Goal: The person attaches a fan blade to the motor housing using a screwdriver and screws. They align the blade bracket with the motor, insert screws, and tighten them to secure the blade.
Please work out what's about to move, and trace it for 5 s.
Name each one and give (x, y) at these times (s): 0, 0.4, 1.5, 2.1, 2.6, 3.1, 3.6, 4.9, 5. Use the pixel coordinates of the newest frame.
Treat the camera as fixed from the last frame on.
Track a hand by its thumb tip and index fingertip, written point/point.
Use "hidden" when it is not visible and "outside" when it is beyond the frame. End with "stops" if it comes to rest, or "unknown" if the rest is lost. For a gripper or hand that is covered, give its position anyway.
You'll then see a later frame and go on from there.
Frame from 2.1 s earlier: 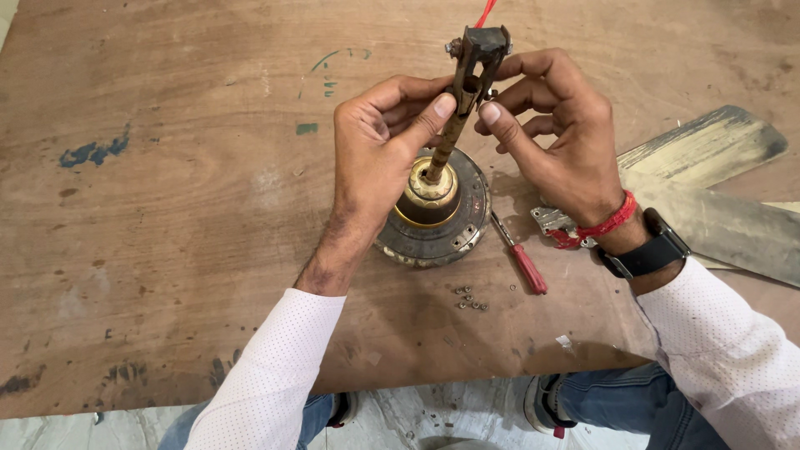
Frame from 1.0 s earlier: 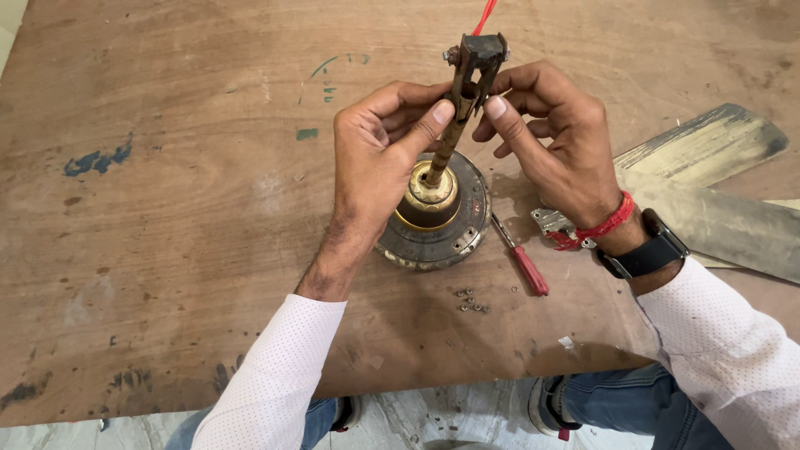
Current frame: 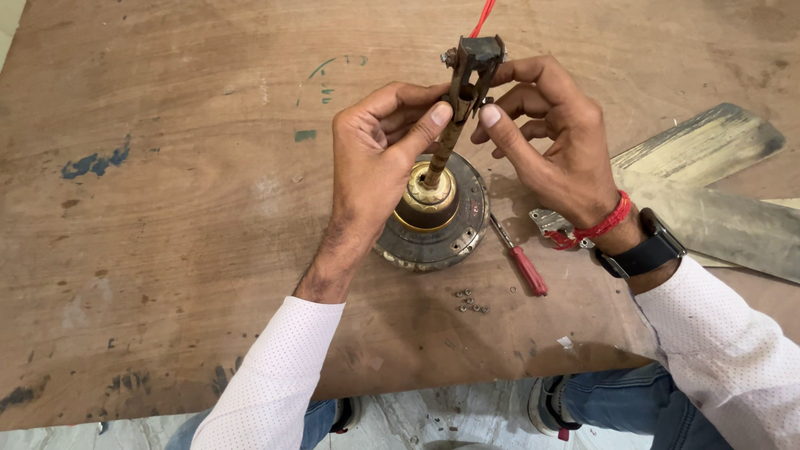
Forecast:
small metal nut: (488, 100) (488, 99) (486, 104) (478, 113) hidden hidden hidden hidden hidden
left hand: (445, 110)/(450, 93) (447, 111)/(450, 94) (449, 112)/(446, 105) (439, 107)/(435, 108) (445, 114)/(439, 108) (441, 116)/(431, 109) (430, 117)/(442, 110) (428, 118)/(449, 108) (432, 123)/(449, 110)
right hand: (488, 112)/(492, 84) (487, 110)/(488, 86) (485, 115)/(488, 91) (478, 123)/(485, 99) (486, 121)/(494, 128) (477, 132)/(496, 125) (482, 130)/(493, 126) (483, 129)/(499, 124) (485, 127)/(502, 130)

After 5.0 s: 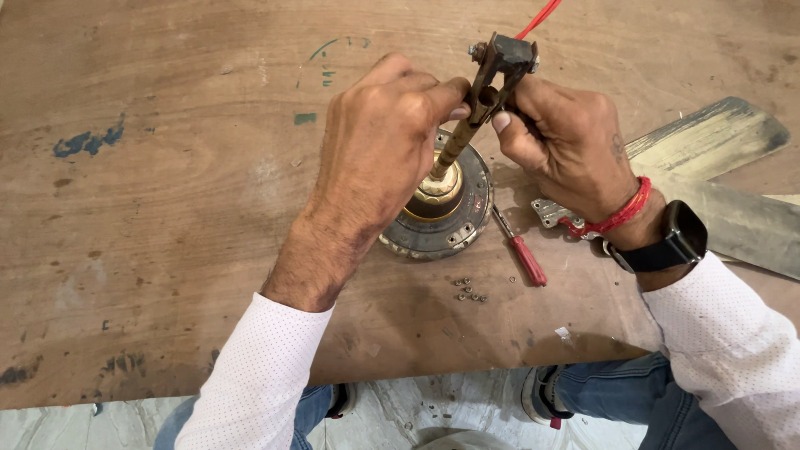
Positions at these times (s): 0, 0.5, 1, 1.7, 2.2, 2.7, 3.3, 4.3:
red-handled screwdriver: (521, 249) (521, 249) (521, 249) (521, 249) (521, 249) (521, 249) (508, 244) (575, 210)
left hand: (444, 108)/(463, 95) (447, 106)/(466, 85) (444, 106)/(463, 90) (456, 101)/(468, 77) (435, 90)/(414, 23) (430, 219)/(416, 172) (425, 307)/(419, 249) (451, 316)/(445, 253)
right hand: (500, 115)/(517, 119) (507, 109)/(516, 135) (497, 113)/(504, 95) (502, 102)/(511, 110) (476, 153)/(476, 128) (514, 269)/(509, 251) (518, 285)/(517, 261) (583, 194)/(601, 173)

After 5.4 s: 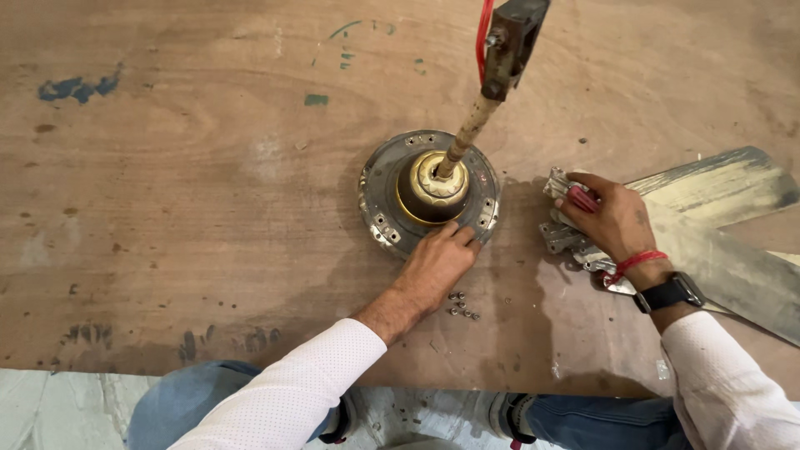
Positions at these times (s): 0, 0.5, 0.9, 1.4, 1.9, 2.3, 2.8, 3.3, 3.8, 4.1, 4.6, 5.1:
red-handled screwdriver: (584, 201) (541, 219) (525, 249) (528, 270) (530, 281) (568, 231) (514, 237) (516, 237) (518, 236) (520, 234) stops
worn cream and grey fan blade: (700, 256) (652, 263) (641, 271) (664, 284) (665, 292) (685, 266) (635, 259) stops
worn cream and grey fan blade: (685, 199) (670, 198) (676, 194) (672, 193) (674, 192) (687, 161) (671, 162) stops
left hand: (445, 267)/(472, 247) (451, 265)/(468, 241) (452, 275)/(474, 240) (453, 280)/(472, 237) (453, 278)/(473, 237) (451, 268)/(474, 239) (449, 265)/(468, 248) (450, 267)/(467, 249) (446, 273)/(469, 235) (449, 272)/(469, 235) (452, 273)/(472, 229) (446, 280)/(473, 226)
right hand: (558, 202)/(571, 176) (514, 230)/(524, 194) (504, 260)/(509, 223) (518, 296)/(530, 263) (534, 309)/(529, 273) (550, 249)/(560, 217) (497, 250)/(501, 213) (495, 246)/(501, 213) (496, 246)/(504, 212) (500, 240)/(507, 212) stops

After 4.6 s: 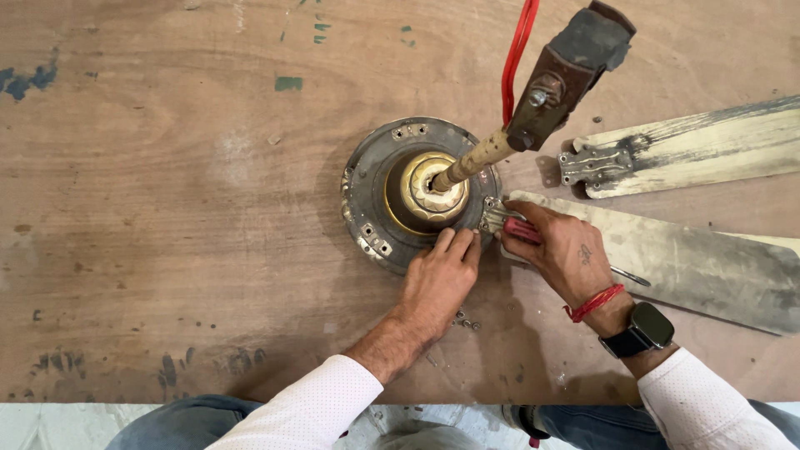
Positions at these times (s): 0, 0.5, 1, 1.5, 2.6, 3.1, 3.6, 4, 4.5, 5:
red-handled screwdriver: (525, 231) (524, 231) (524, 231) (522, 226) (525, 228) (510, 295) (492, 303) (496, 305) (544, 216) (528, 206)
right hand: (503, 238)/(509, 205) (500, 242)/(509, 207) (499, 239)/(507, 208) (498, 233)/(507, 203) (497, 235)/(506, 201) (499, 307)/(497, 294) (482, 314)/(487, 304) (483, 320)/(488, 300) (520, 227)/(523, 208) (505, 211)/(499, 191)

